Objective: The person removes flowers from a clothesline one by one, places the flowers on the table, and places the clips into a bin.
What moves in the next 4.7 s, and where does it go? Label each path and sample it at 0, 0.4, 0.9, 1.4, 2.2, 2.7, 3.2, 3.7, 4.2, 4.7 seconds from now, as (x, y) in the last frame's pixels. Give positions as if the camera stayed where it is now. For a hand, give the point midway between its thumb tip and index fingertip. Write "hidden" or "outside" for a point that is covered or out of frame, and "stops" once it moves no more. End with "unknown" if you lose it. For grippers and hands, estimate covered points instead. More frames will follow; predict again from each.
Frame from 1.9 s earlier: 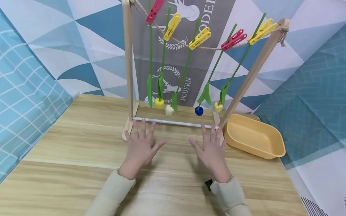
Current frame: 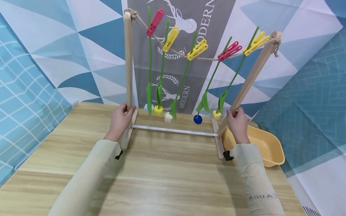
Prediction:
left hand: (130, 107) (129, 109) (128, 111) (128, 111) (128, 111) (127, 108) (124, 115) (125, 119) (128, 119) (130, 120)
right hand: (229, 108) (230, 110) (230, 111) (231, 112) (231, 113) (232, 113) (234, 121) (228, 124) (222, 123) (213, 123)

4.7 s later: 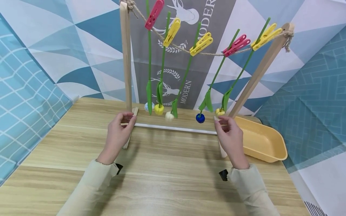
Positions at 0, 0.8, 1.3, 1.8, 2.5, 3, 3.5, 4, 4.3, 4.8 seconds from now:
left hand: (130, 116) (133, 112) (137, 106) (139, 101) (142, 88) (142, 78) (143, 68) (146, 60) (147, 56) (147, 48)
right hand: (215, 119) (198, 115) (190, 109) (183, 104) (172, 93) (163, 80) (157, 68) (153, 46) (155, 27) (154, 2)

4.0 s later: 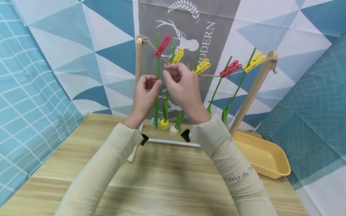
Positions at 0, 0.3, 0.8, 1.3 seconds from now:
left hand: (155, 79) (156, 76) (156, 70) (157, 69)
right hand: (162, 69) (164, 55) (164, 37) (165, 31)

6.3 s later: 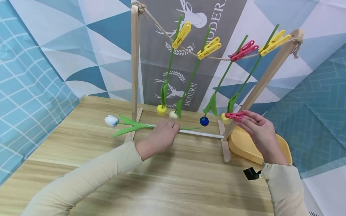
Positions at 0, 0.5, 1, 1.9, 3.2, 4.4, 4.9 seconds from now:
light blue tulip: (147, 127) (147, 130) (150, 134) (156, 137) (163, 141) (166, 142) (166, 143)
red clothespin: (235, 116) (240, 124) (245, 130) (246, 136) (242, 138) (239, 140) (239, 141)
left hand: (170, 132) (170, 136) (172, 140) (176, 143) (180, 147) (182, 150) (183, 150)
right hand: (240, 115) (244, 124) (248, 130) (249, 136) (244, 138) (238, 140) (237, 142)

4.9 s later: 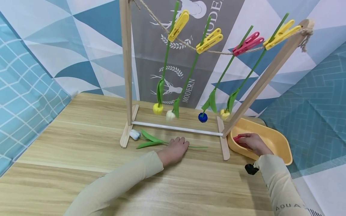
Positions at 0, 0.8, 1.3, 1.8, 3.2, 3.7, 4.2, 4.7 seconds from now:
red clothespin: (238, 139) (238, 139) (238, 139) (238, 140) hidden hidden (242, 145) (242, 145)
left hand: (181, 149) (180, 149) (180, 150) (179, 148) (156, 138) (149, 132) (144, 118) (144, 104)
right hand: (237, 140) (238, 143) (238, 143) (238, 142) (223, 135) (212, 133) (201, 127) (194, 117)

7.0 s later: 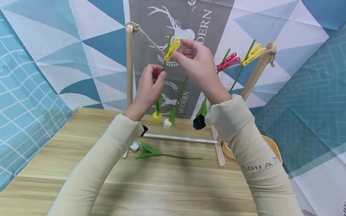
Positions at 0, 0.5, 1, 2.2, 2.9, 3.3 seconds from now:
right hand: (174, 46) (173, 41) (172, 38) (171, 39) (170, 43) (174, 41)

